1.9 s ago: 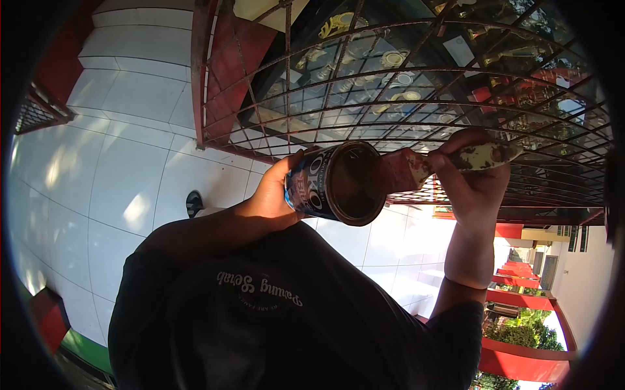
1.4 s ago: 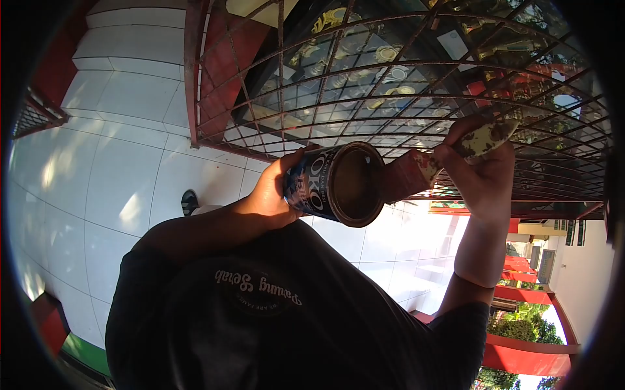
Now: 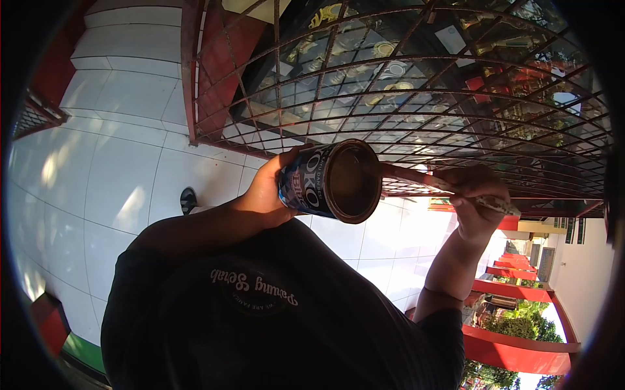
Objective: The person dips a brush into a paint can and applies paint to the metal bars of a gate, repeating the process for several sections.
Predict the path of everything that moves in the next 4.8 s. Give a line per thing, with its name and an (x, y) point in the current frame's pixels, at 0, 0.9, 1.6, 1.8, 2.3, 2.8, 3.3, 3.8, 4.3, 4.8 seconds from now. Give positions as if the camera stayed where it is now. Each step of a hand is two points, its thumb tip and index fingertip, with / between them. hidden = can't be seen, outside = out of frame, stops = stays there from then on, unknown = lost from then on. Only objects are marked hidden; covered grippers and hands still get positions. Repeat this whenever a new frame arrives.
open paint can with blue label: (330, 180) (324, 172) (238, 140) (171, 137) (113, 139) (114, 127) (112, 123) (116, 123) (114, 127) (113, 131)
paintbrush with worn yellow handle: (437, 183) (445, 184) (352, 119) (310, 86) outside (255, 2) outside outside (221, 8) outside
left hand: (295, 147)/(322, 152) (283, 142)/(313, 145) (190, 121)/(232, 110) (161, 152)/(182, 119) (92, 131)/(135, 110) (94, 119)/(135, 98) (95, 115)/(135, 96) (97, 115)/(138, 96) unknown
right hand: (451, 203)/(460, 194) (467, 194)/(481, 187) (376, 125)/(360, 117) (336, 94)/(331, 91) outside outside/(271, 1) outside (250, 6)/(257, 1) (216, 17)/(221, 6) outside

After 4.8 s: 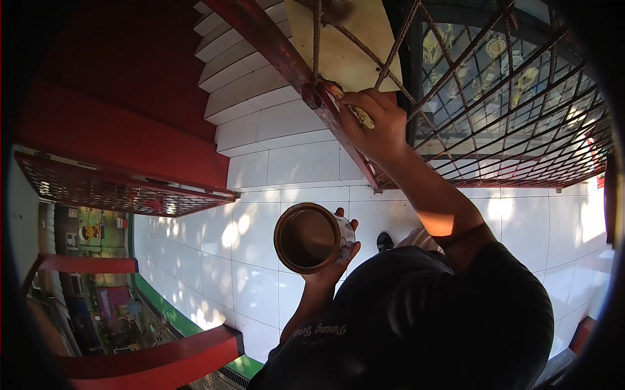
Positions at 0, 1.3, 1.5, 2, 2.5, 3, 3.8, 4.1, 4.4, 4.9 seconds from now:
open paint can with blue label: (313, 238) (314, 241) (312, 240) (311, 241) (328, 237) (314, 239) (350, 281) (390, 313) (407, 334) (423, 345)
paintbrush with worn yellow handle: (347, 103) (363, 144) (354, 147) (379, 156) (406, 172) (433, 203) (526, 260) (531, 284) stops
left hand: (289, 237)/(321, 212) (287, 236)/(320, 212) (286, 237)/(320, 214) (289, 242)/(320, 217) (292, 241)/(325, 216) (284, 245)/(319, 220) (330, 283)/(366, 254) (369, 319)/(406, 292) (391, 337)/(427, 312) (409, 347)/(446, 323)
right hand: (344, 107)/(344, 101) (370, 152)/(364, 147) (361, 152)/(351, 148) (384, 161)/(379, 160) (407, 177)/(407, 171) (434, 208)/(436, 203) (534, 263)/(535, 258) (538, 292)/(535, 286) stops

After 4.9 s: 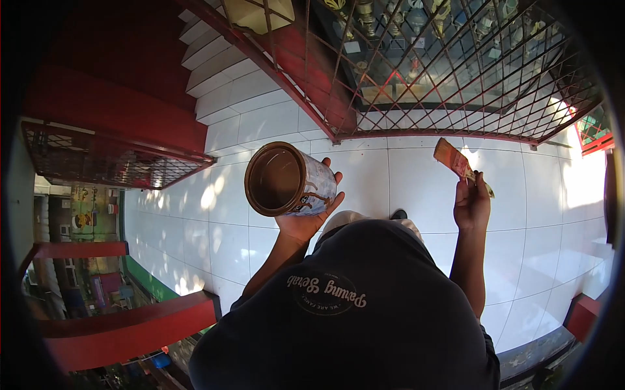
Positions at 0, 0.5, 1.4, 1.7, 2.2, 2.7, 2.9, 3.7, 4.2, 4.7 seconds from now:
open paint can with blue label: (290, 181) (308, 173) (215, 137) (204, 137) (212, 136) (225, 126) (215, 124) (193, 109) (199, 97) (205, 91)
paintbrush with worn yellow handle: (466, 170) (379, 88) (164, 120) (148, 118) (161, 108) (241, 82) (272, 77) (300, 82) (303, 79) (295, 69)
left hand: (271, 177)/(311, 157) (275, 174)/(308, 156) (202, 138)/(212, 127) (195, 137)/(202, 128) (201, 138)/(210, 127) (211, 131)/(222, 120) (200, 126)/(220, 112) (195, 104)/(212, 96) (202, 89)/(216, 82) (211, 85)/(224, 77)
right hand: (481, 174)/(474, 171) (411, 59)/(392, 58) (167, 122)/(162, 116) (149, 117)/(142, 110) (161, 104)/(157, 101) (240, 62)/(237, 65) (280, 64)/(272, 67) (308, 82)/(312, 83) (310, 81)/(313, 81) (305, 68)/(306, 70)

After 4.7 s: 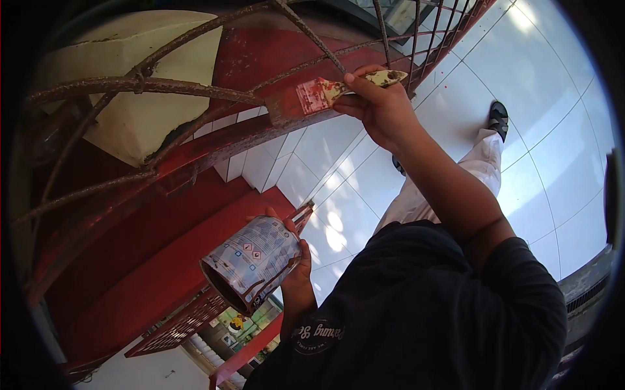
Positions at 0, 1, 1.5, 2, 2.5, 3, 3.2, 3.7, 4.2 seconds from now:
paintbrush with worn yellow handle: (334, 94) (319, 91) (325, 92) (336, 95) (336, 100) (340, 127) (329, 122) (340, 99) (337, 101)
right hand: (351, 77)/(352, 77) (336, 77)/(341, 72) (333, 81)/(341, 77) (347, 88)/(355, 86) (341, 91)/(348, 92) (339, 135)/(346, 128) (332, 127)/(339, 121) (346, 93)/(353, 94) (342, 94)/(349, 96)

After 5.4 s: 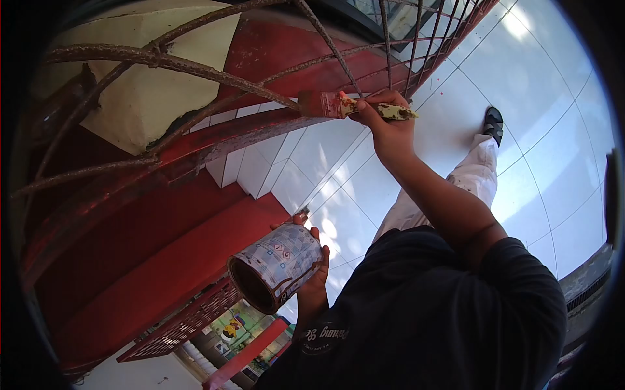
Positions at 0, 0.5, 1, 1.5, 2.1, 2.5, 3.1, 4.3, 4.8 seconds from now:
open paint can with blue label: hidden (276, 266) (277, 266) (278, 266) (279, 258) (269, 259) (346, 311) (308, 323) (273, 292)
paintbrush with worn yellow handle: (354, 107) (343, 119) (351, 101) (347, 105) (361, 102) (438, 111) (501, 57) (466, 53) (524, 87)
right hand: (363, 101)/(369, 102) (342, 128)/(344, 121) (347, 106)/(353, 100) (342, 107)/(351, 103) (359, 97)/(366, 97) (442, 104)/(447, 105) (504, 32)/(504, 50) (474, 23)/(477, 46) (545, 76)/(530, 89)

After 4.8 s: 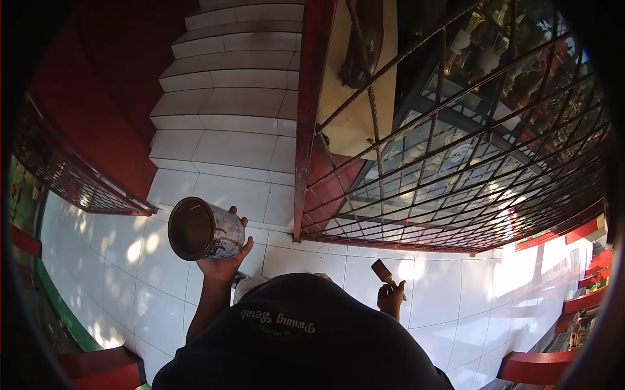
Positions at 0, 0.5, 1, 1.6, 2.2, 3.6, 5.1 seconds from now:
open paint can with blue label: (206, 230) (216, 235) (222, 245) (213, 262) (225, 308) (363, 327) (367, 343)
paintbrush with worn yellow handle: (389, 279) (387, 269) (389, 269) (367, 258) (374, 299) (465, 291) (468, 323)
left hand: (190, 231)/(217, 209) (196, 236)/(228, 217) (205, 244)/(233, 227) (199, 266)/(225, 247) (209, 305)/(238, 293) (353, 326)/(375, 310) (346, 339)/(366, 324)
right hand: (405, 281)/(391, 282) (403, 269)/(390, 272) (405, 268)/(393, 271) (381, 254)/(371, 256) (380, 297)/(377, 299) (471, 294)/(467, 293) (491, 325)/(486, 318)

